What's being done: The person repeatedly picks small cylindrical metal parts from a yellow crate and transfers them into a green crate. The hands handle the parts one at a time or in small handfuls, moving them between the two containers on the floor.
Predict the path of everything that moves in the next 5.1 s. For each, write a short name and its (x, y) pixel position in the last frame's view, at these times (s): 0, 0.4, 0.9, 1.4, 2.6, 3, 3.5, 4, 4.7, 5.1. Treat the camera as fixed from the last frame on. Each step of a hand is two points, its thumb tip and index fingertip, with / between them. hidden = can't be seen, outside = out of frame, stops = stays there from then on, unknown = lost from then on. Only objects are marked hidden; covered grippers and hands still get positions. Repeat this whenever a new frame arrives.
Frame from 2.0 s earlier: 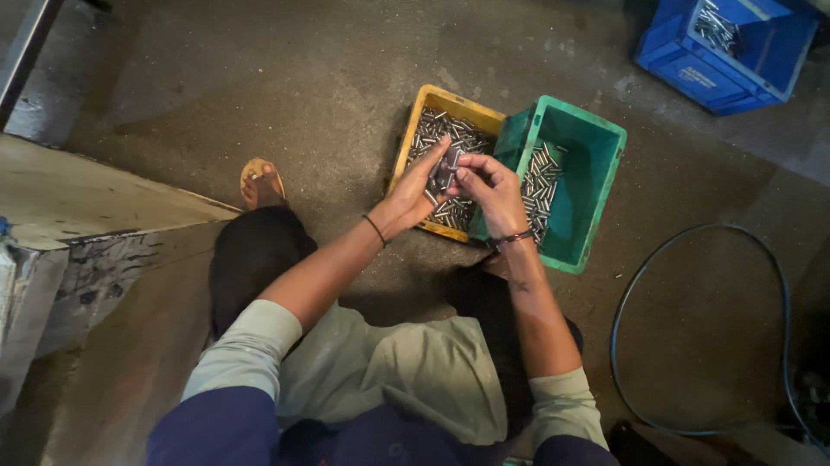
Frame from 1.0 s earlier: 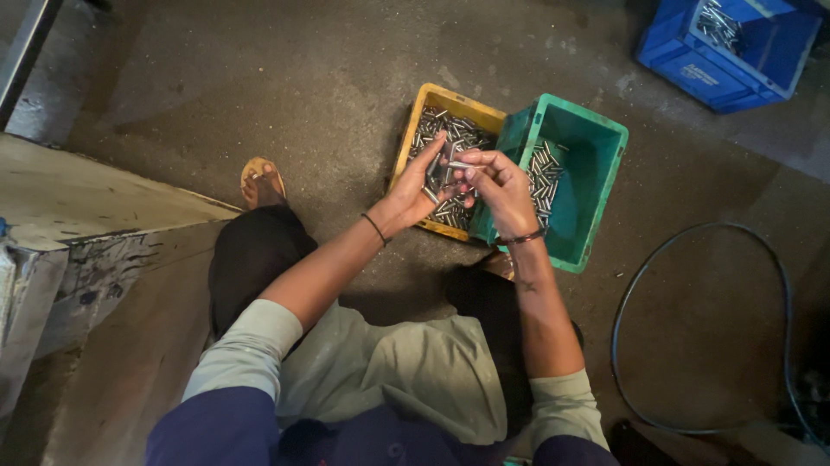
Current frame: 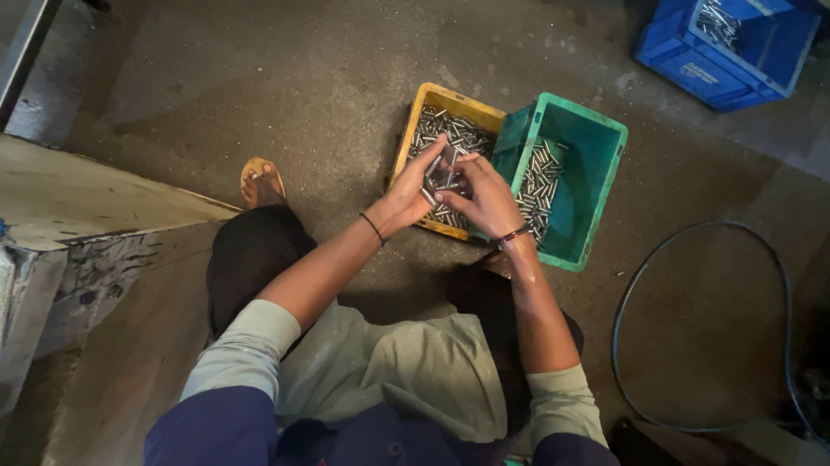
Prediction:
flat slotted metal gauge plate: (445, 160) (438, 158) (440, 156) (434, 154) (442, 159) (435, 151) (440, 158) (443, 159) (431, 149) (437, 155)
left hand: (438, 139)/(449, 159) (433, 133)/(446, 151) (435, 127)/(454, 146) (427, 126)/(468, 142) (438, 130)/(473, 150) (428, 127)/(454, 132) (431, 131)/(456, 140) (434, 131)/(455, 147) (419, 121)/(458, 137) (425, 126)/(457, 139)
right hand: (441, 198)/(452, 171) (472, 166)/(465, 156) (493, 149)/(474, 165) (443, 188)/(451, 173) (463, 169)/(454, 160) (500, 145)/(481, 161) (446, 187)/(447, 169) (464, 170)/(462, 160) (428, 190)/(435, 180) (466, 171)/(462, 159)

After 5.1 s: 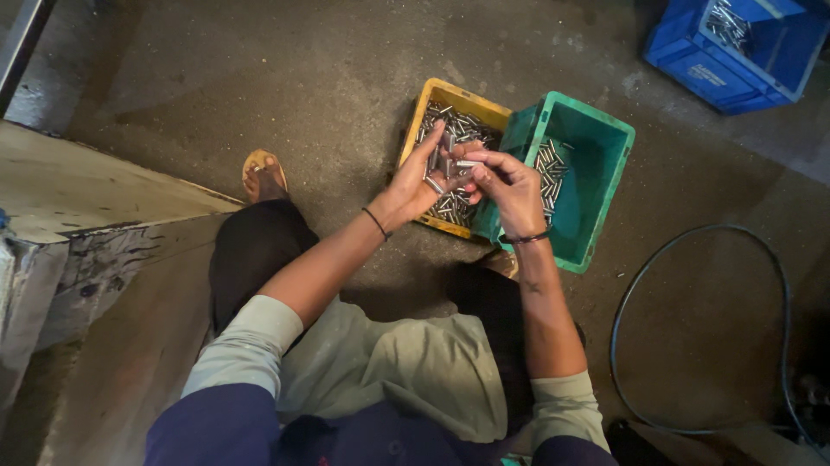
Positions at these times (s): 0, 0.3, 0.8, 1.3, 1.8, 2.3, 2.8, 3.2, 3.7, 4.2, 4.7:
flat slotted metal gauge plate: (444, 153) (450, 157) (440, 145) (445, 153) (447, 157) (451, 160) (443, 134) (450, 136) (450, 160) stops
handful of steel pins: (434, 181) (438, 185) (434, 177) (435, 173) (436, 174) (439, 175) (427, 165) (435, 166) hidden hidden hidden
left hand: (433, 124)/(464, 137) (441, 129)/(463, 146) (428, 120)/(470, 140) (438, 123)/(460, 143) (441, 128)/(456, 156) (443, 131)/(458, 154) (422, 130)/(442, 139) (428, 133)/(457, 139) (438, 129)/(457, 155) (440, 131)/(465, 152) (437, 124)/(457, 158)
right hand: (474, 170)/(469, 157) (474, 161)/(465, 153) (449, 171)/(447, 172) (477, 164)/(467, 155) (465, 165)/(458, 155) (463, 163)/(457, 155) (459, 172)/(455, 165) (443, 179)/(450, 163) (481, 156)/(470, 153) (474, 158)/(465, 153) (470, 155)/(457, 158)

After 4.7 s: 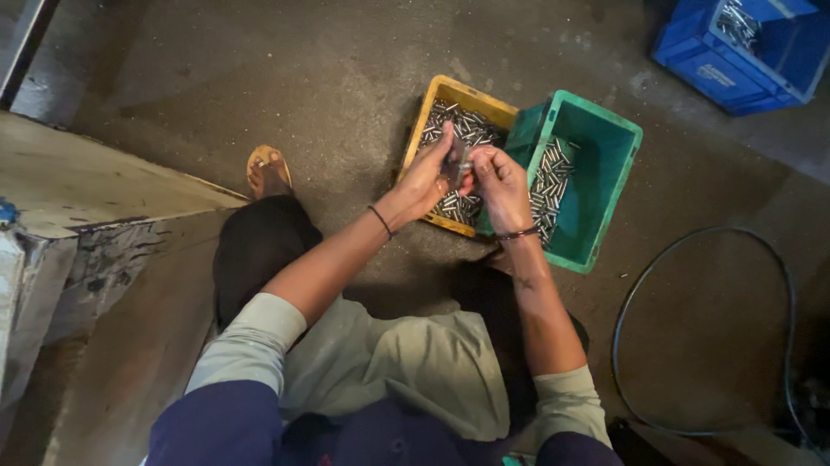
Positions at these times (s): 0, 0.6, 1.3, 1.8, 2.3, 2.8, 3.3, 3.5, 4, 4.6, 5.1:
flat slotted metal gauge plate: (454, 158) (463, 137) (453, 144) (455, 161) (450, 158) (457, 163) (442, 156) (449, 158) (457, 155) stops
left hand: (445, 123)/(465, 157) (460, 158)/(474, 159) (429, 126)/(443, 147) (439, 125)/(448, 158) (437, 119)/(444, 153) (450, 128)/(452, 162) (433, 120)/(437, 152) (439, 124)/(440, 154) (446, 122)/(449, 151) (451, 118)/(452, 148) (452, 118)/(453, 149)
right hand: (477, 154)/(465, 157) (442, 177)/(454, 157) (464, 178)/(461, 169) (473, 167)/(476, 153) (476, 167)/(469, 158) (466, 170)/(462, 163) (550, 141)/(549, 131) (540, 168)/(553, 162) (510, 203)/(524, 194) (497, 211)/(519, 179) (504, 192)/(520, 188)

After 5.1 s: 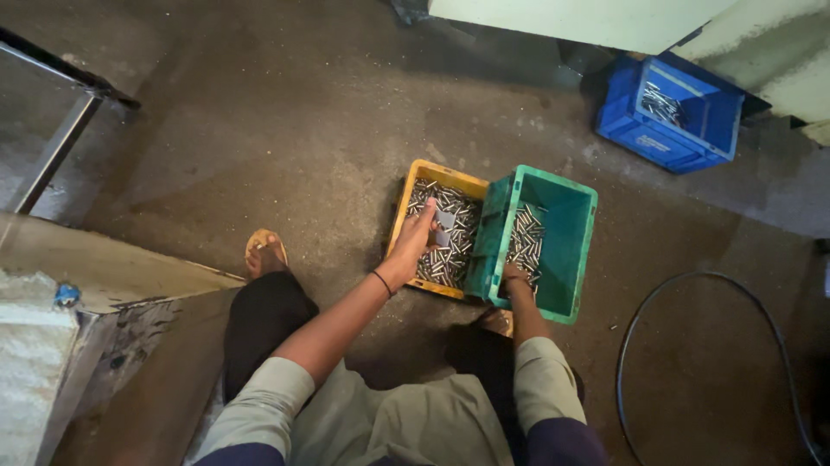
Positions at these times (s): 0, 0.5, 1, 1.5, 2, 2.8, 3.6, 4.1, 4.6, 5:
flat slotted metal gauge plate: (442, 228) (442, 225) (438, 226) (440, 230) (445, 229) (463, 202) (453, 214) stops
handful of steel pins: hidden hidden (589, 254) (596, 255) (605, 254) (451, 238) (439, 248) stops
left hand: (431, 200)/(434, 226) (430, 197)/(434, 222) (429, 197)/(433, 221) (431, 202)/(436, 221) (433, 201)/(437, 223) (449, 206)/(463, 210) (433, 211)/(453, 213) (423, 202)/(439, 226) stops
right hand: (485, 259)/(499, 255) (488, 256)/(494, 255) (610, 226)/(607, 226) (632, 226)/(619, 221) (641, 232)/(628, 228) (444, 224)/(446, 221) (450, 206)/(457, 212) (481, 222)/(475, 212) (462, 230)/(469, 215) (476, 228)/(475, 222)

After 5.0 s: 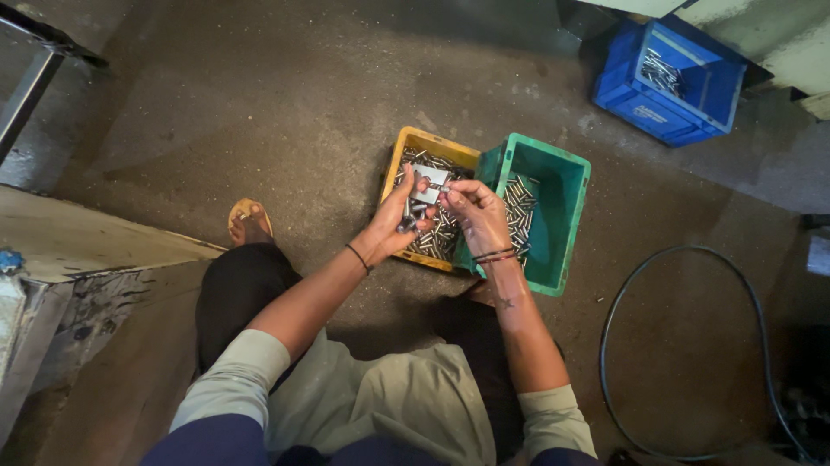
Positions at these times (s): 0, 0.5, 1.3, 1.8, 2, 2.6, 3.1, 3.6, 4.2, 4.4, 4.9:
flat slotted metal gauge plate: (429, 184) (418, 174) (396, 168) (429, 183) (430, 184) (431, 187) (413, 174) (400, 164) (426, 191) (429, 191) (415, 182)
handful of steel pins: (412, 215) (410, 208) (400, 198) (413, 213) (414, 213) (414, 217) (407, 210) (402, 202) (412, 220) (412, 221) (410, 214)
left hand: (405, 164)/(421, 191) (393, 159)/(411, 181) (371, 167)/(395, 177) (406, 168)/(420, 188) (407, 168)/(421, 188) (411, 170)/(427, 189) (396, 162)/(413, 175) (383, 160)/(405, 171) (410, 173)/(432, 186) (415, 175)/(437, 188) (400, 168)/(423, 178)
right hand: (455, 194)/(454, 187) (470, 190)/(460, 192) (408, 216)/(421, 203) (449, 186)/(449, 177) (443, 195)/(441, 189) (452, 192)/(459, 172) (467, 187)/(457, 188) (417, 210)/(417, 196) (443, 201)/(440, 190) (440, 201)/(437, 190) (472, 188)/(452, 193)

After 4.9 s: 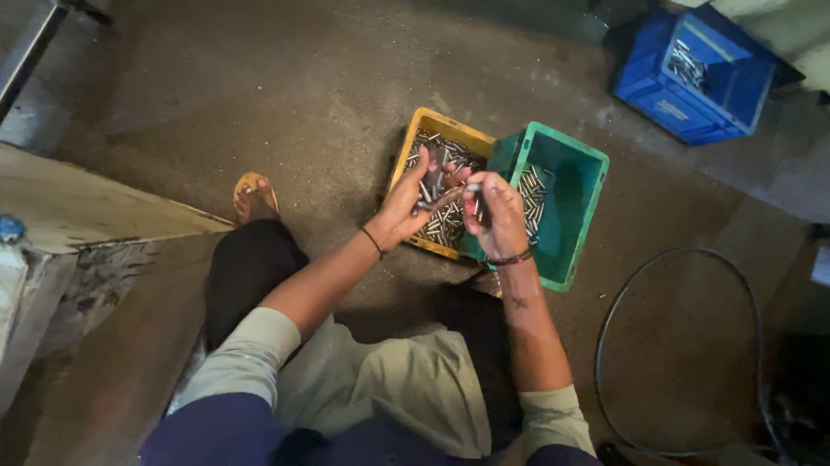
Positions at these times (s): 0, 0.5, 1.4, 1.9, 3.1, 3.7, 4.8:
left hand: (417, 151)/(440, 163) (422, 150)/(456, 169) (419, 156)/(444, 171) (409, 152)/(436, 167) (406, 146)/(433, 165) (423, 156)/(452, 176) (422, 149)/(463, 167)
right hand: (492, 177)/(471, 181) (437, 195)/(443, 195) (472, 177)/(460, 183) (429, 206)/(430, 203) (423, 210)/(429, 198) (463, 183)/(452, 181) (461, 182)/(453, 175)

